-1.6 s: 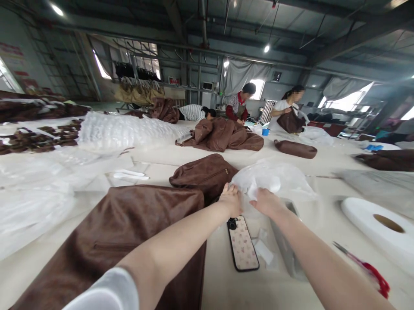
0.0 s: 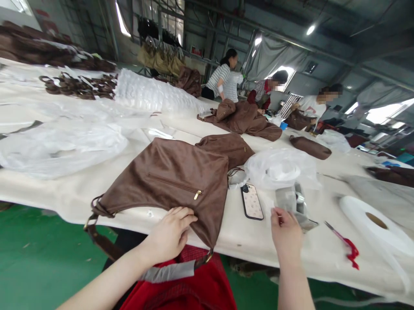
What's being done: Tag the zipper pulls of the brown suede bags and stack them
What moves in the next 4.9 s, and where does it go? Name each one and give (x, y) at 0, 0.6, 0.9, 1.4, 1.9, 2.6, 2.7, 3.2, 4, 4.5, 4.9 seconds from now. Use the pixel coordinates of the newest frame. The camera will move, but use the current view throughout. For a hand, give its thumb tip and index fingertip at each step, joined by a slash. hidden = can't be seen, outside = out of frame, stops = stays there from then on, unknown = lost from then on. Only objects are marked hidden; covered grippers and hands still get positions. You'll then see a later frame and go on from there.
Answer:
small white tissue square: (272, 213) (273, 209) (208, 220) (176, 203) (177, 206) (180, 213) (184, 216) (188, 204) stops
left hand: (185, 228)/(200, 220) (189, 215)/(196, 212) (199, 201)/(205, 218) (180, 201)/(178, 202) (179, 206)/(176, 209) (181, 212)/(180, 214) (185, 214)/(183, 215) (193, 198)/(190, 205) (192, 198)/(189, 206) (189, 198)/(184, 206) (189, 198)/(184, 206)
right hand: (274, 213)/(273, 211) (279, 210)/(276, 209) (222, 234)/(211, 225) unknown

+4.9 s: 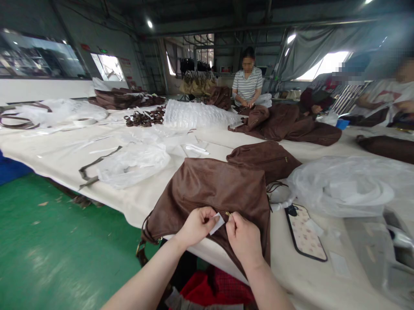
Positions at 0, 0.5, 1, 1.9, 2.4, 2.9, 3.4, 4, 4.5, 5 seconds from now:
small white tissue square: (217, 223) (218, 223) (218, 224) (229, 219) (221, 220) stops
left hand: (221, 217)/(216, 225) (220, 217)/(216, 225) (220, 218)/(216, 225) (230, 216)/(228, 225) (220, 219)/(222, 222) (220, 219)/(223, 220) (219, 220)/(223, 220) (218, 222)/(224, 218) (214, 227)/(221, 221) (220, 224)/(225, 225)
right hand: (232, 218)/(230, 226) (236, 216)/(229, 215) (229, 222)/(225, 218) (229, 230)/(226, 227) (240, 223)/(233, 221) (225, 221)/(222, 226) (229, 217)/(222, 223) (221, 219)/(221, 230) (222, 215)/(223, 232) (220, 216)/(220, 234)

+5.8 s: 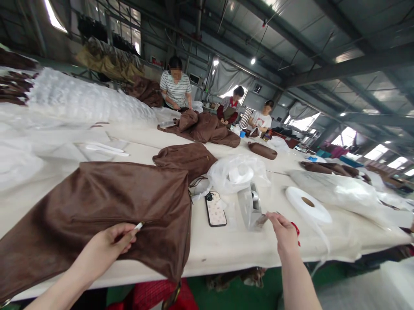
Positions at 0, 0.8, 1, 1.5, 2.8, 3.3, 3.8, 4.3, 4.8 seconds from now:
brown suede shoulder bag: (116, 215) (130, 205) (128, 204) (132, 204) (131, 206) (131, 206) (129, 211) stops
small white tissue square: (138, 226) (132, 232) (129, 235) (135, 230) (136, 232) (133, 234) (137, 236) (154, 223) (158, 220)
left hand: (138, 234)/(136, 234) (127, 238)/(130, 224) (127, 240)/(128, 226) (129, 237)/(139, 234) (131, 244)/(139, 230) (127, 243)/(137, 233) (135, 225)/(139, 224) (149, 220)/(150, 219) (152, 220)/(149, 218)

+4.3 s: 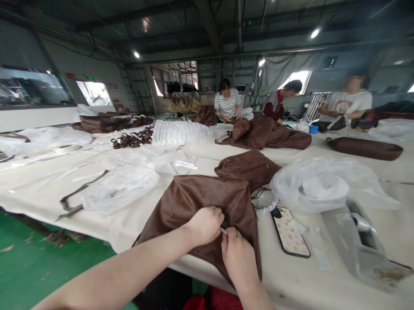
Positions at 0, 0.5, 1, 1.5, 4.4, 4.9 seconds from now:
small white tissue square: (223, 230) (226, 227) (222, 228) (216, 228) (225, 221) (225, 221)
left hand: (219, 226)/(220, 225) (221, 226)/(219, 224) (221, 220)/(223, 212) (204, 239)/(201, 198) unknown
right hand: (229, 235)/(226, 238) (230, 232)/(230, 231) (228, 236)/(227, 239) (222, 234)/(220, 234) (305, 184)/(311, 176) (233, 265)/(224, 265)

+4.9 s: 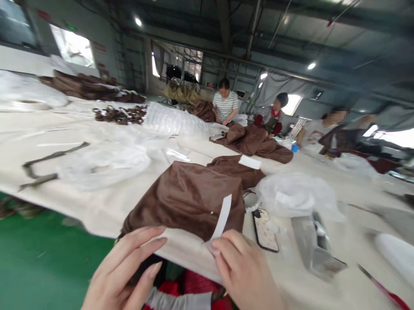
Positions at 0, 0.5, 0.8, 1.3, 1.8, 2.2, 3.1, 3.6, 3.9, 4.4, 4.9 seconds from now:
brown suede shoulder bag: (193, 202) (193, 202) (193, 202) (193, 201) (189, 204) (192, 205) (203, 201) (196, 205) stops
long white tissue strip: (222, 220) outside (66, 283) (59, 286) (51, 296) (72, 278) (152, 223) (89, 293) outside outside outside
left hand: (144, 275)/(163, 244) outside (79, 281)/(67, 300) (65, 283)/outside (59, 289)/outside (77, 272)/(66, 297) (159, 222)/(149, 230) (89, 294)/outside outside outside outside
right hand: (224, 250)/(215, 249) outside (149, 245)/(149, 240) (123, 236)/(120, 246) (93, 308)/outside (110, 307)/outside (112, 264)/(107, 269) (137, 257)/(138, 256) (133, 255)/(135, 254) (100, 292)/(106, 285) (99, 277)/(97, 288)

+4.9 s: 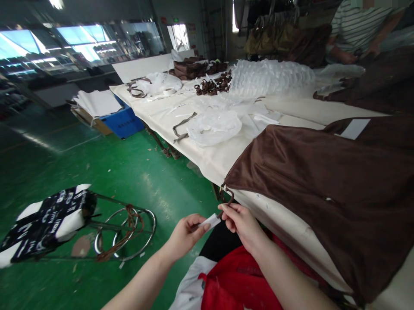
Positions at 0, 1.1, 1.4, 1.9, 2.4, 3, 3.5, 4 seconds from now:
long white tissue strip: (210, 222) (209, 217) (208, 215) (213, 216) (214, 215) (220, 200) (226, 192) (224, 191)
left hand: (211, 226)/(209, 232) (215, 209)/(211, 221) (213, 209)/(209, 221) (217, 211)/(214, 222) (217, 207)/(215, 219) (222, 194)/(221, 204) (226, 193)/(227, 198) (226, 186)/(226, 195)
right hand: (221, 206)/(219, 211) (226, 189)/(230, 194) (224, 189)/(229, 193) (225, 188)/(228, 191) (227, 189)/(230, 192) (232, 189)/(234, 194) (231, 191)/(234, 196) (231, 188)/(230, 193)

